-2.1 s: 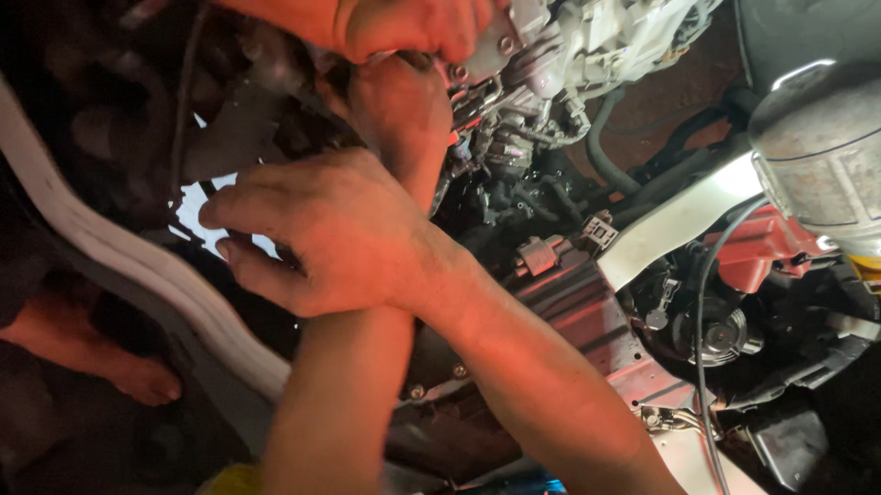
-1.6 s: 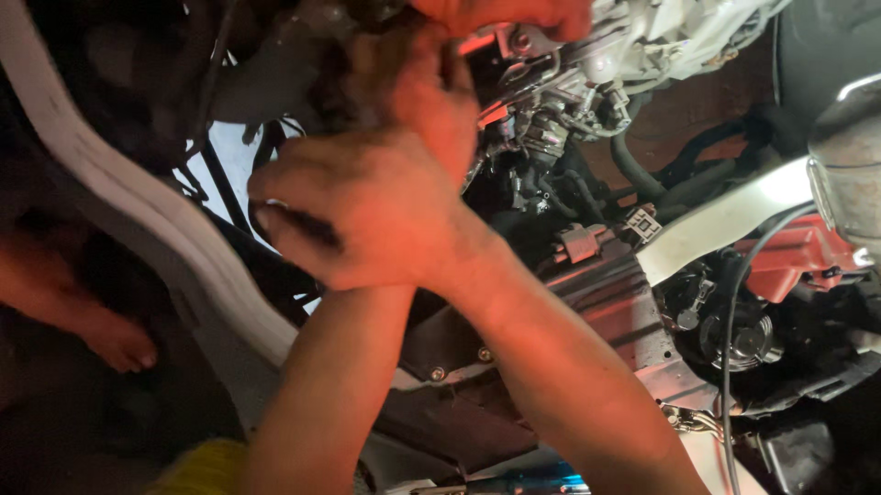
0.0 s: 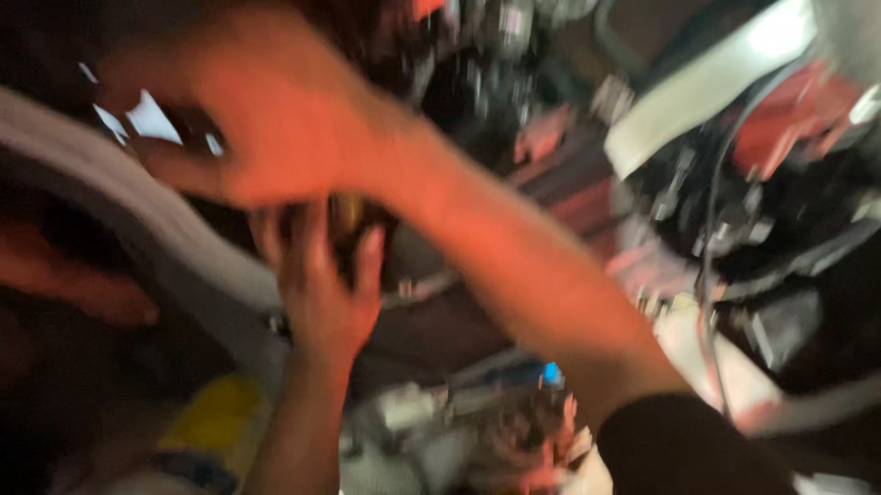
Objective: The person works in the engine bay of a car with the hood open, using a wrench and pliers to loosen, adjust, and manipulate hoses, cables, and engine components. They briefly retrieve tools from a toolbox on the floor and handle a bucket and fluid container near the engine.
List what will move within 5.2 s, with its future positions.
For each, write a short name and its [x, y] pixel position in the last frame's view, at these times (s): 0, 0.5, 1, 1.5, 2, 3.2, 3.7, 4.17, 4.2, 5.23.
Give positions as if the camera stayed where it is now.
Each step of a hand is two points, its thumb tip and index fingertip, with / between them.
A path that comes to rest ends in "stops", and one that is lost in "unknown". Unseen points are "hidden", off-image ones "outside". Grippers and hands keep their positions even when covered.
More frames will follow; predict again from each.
dirty grey rag: [540, 447] [540, 447] [624, 478] outside outside [655, 382] stops
long steel ring wrench: hidden [478, 446] [478, 446] [478, 446] [478, 446] [248, 285] outside [386, 6] [391, 1] hidden
left hand: [379, 238]/[322, 192] [374, 231]/[331, 192] [540, 445]/[545, 429] outside outside/[493, 463] [262, 252]/[278, 236] outside outside outside unknown
right hand: [157, 158]/[124, 118] [399, 400]/[391, 340] outside outside/[769, 461] outside/[747, 494] [413, 202]/[419, 183] [401, 201]/[411, 192] [396, 212]/[406, 199] [396, 213]/[405, 200] [370, 211]/[387, 198]

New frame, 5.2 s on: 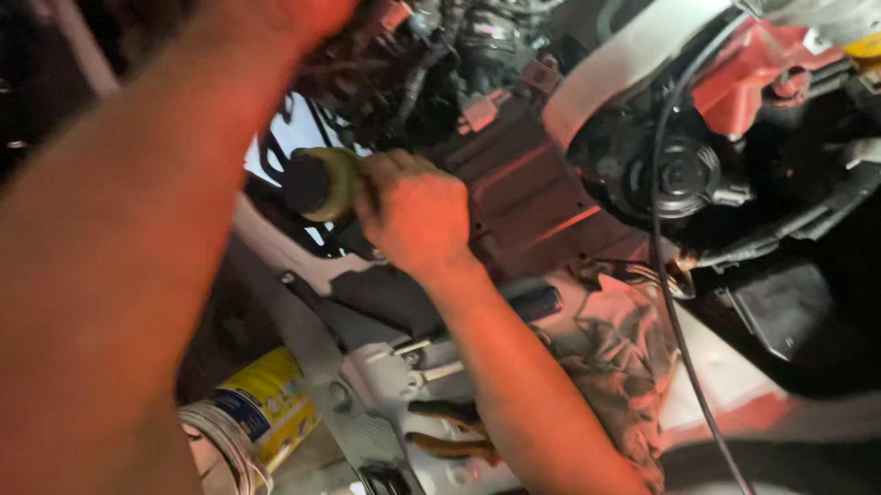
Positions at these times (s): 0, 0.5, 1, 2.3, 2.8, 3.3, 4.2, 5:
long steel ring wrench: hidden hidden hidden outside [387, 22] outside hidden [379, 34]
right hand: [357, 186]/[371, 175] [371, 187]/[380, 184] [379, 188]/[385, 181] [379, 193]/[384, 183] [377, 195]/[383, 186] stops

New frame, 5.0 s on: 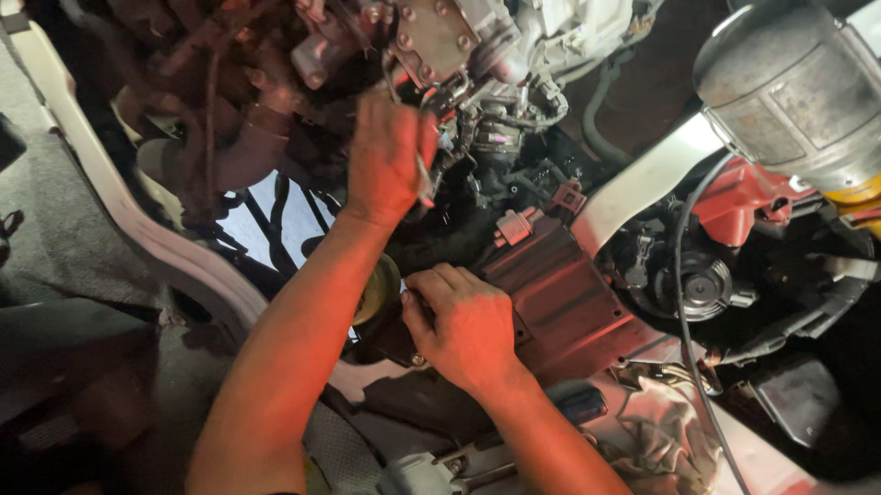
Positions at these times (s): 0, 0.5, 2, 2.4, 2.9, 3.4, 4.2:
long steel ring wrench: [414, 151] [274, 25] [485, 236] [473, 245] [473, 246] [479, 252] [502, 242]
left hand: [419, 108]/[403, 113] [333, 2]/outside [408, 90]/[412, 104] [418, 100]/[418, 109] [418, 96]/[426, 99] [414, 117]/[406, 104] [431, 118]/[401, 69]
right hand: [409, 295]/[413, 287] [410, 291]/[434, 236] [448, 257]/[436, 244] [446, 263]/[439, 251] [446, 266]/[439, 251] [449, 273]/[441, 259] [460, 273]/[455, 256]

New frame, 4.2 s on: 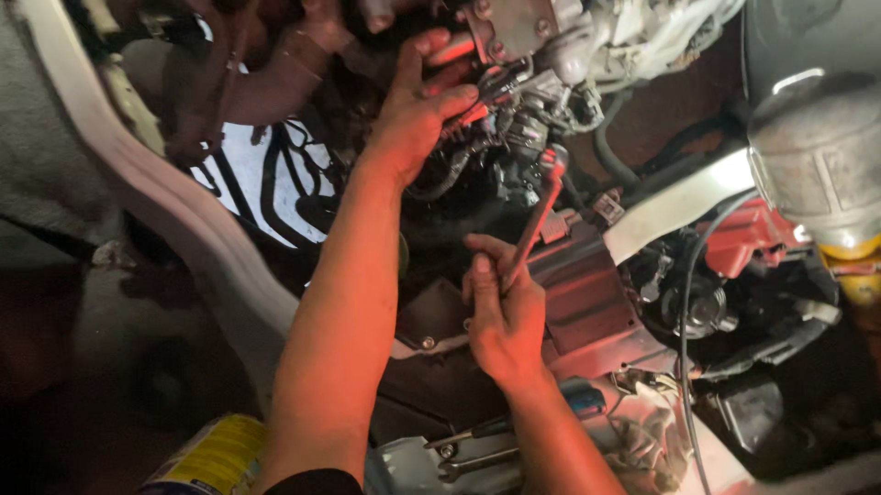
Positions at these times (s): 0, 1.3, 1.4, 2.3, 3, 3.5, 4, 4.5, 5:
long steel ring wrench: [527, 237] [468, 234] [462, 235] [520, 201] [513, 211] [507, 201] [495, 191] [480, 195] [479, 200]
left hand: [471, 95]/[447, 34] [458, 112]/[449, 92] [453, 115]/[445, 90] [467, 61]/[465, 51] [465, 76]/[446, 59] [442, 51]/[410, 44] [429, 51]/[396, 35] [420, 50]/[401, 25] [428, 50]/[412, 32]
right hand: [481, 260]/[474, 242] [459, 266]/[451, 246] [457, 267]/[449, 247] [472, 235]/[464, 223] [468, 242]/[459, 231] [465, 234]/[452, 222] [459, 229]/[445, 220] [453, 230]/[441, 218] [452, 232]/[440, 220]

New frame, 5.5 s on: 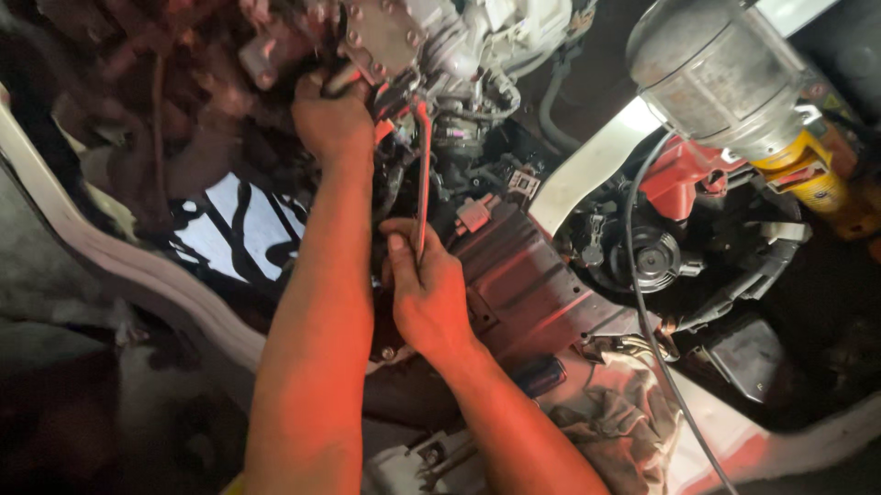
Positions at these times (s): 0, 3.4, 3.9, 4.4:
right hand: [396, 236]/[387, 229] [489, 238]/[491, 249] [502, 262]/[501, 267] [465, 295]/[462, 292]

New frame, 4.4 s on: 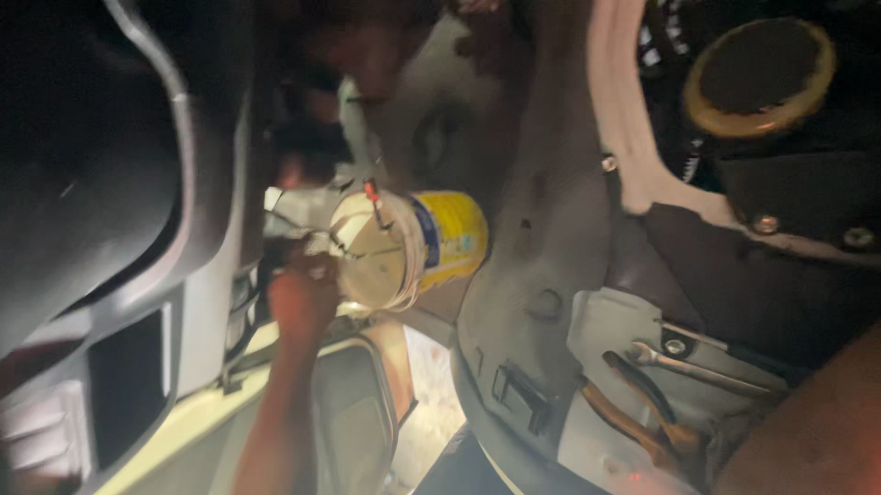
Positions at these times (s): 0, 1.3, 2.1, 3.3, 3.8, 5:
left hand: [337, 260]/[324, 249] outside outside outside outside outside
right hand: [864, 269]/[850, 261] outside outside outside outside outside

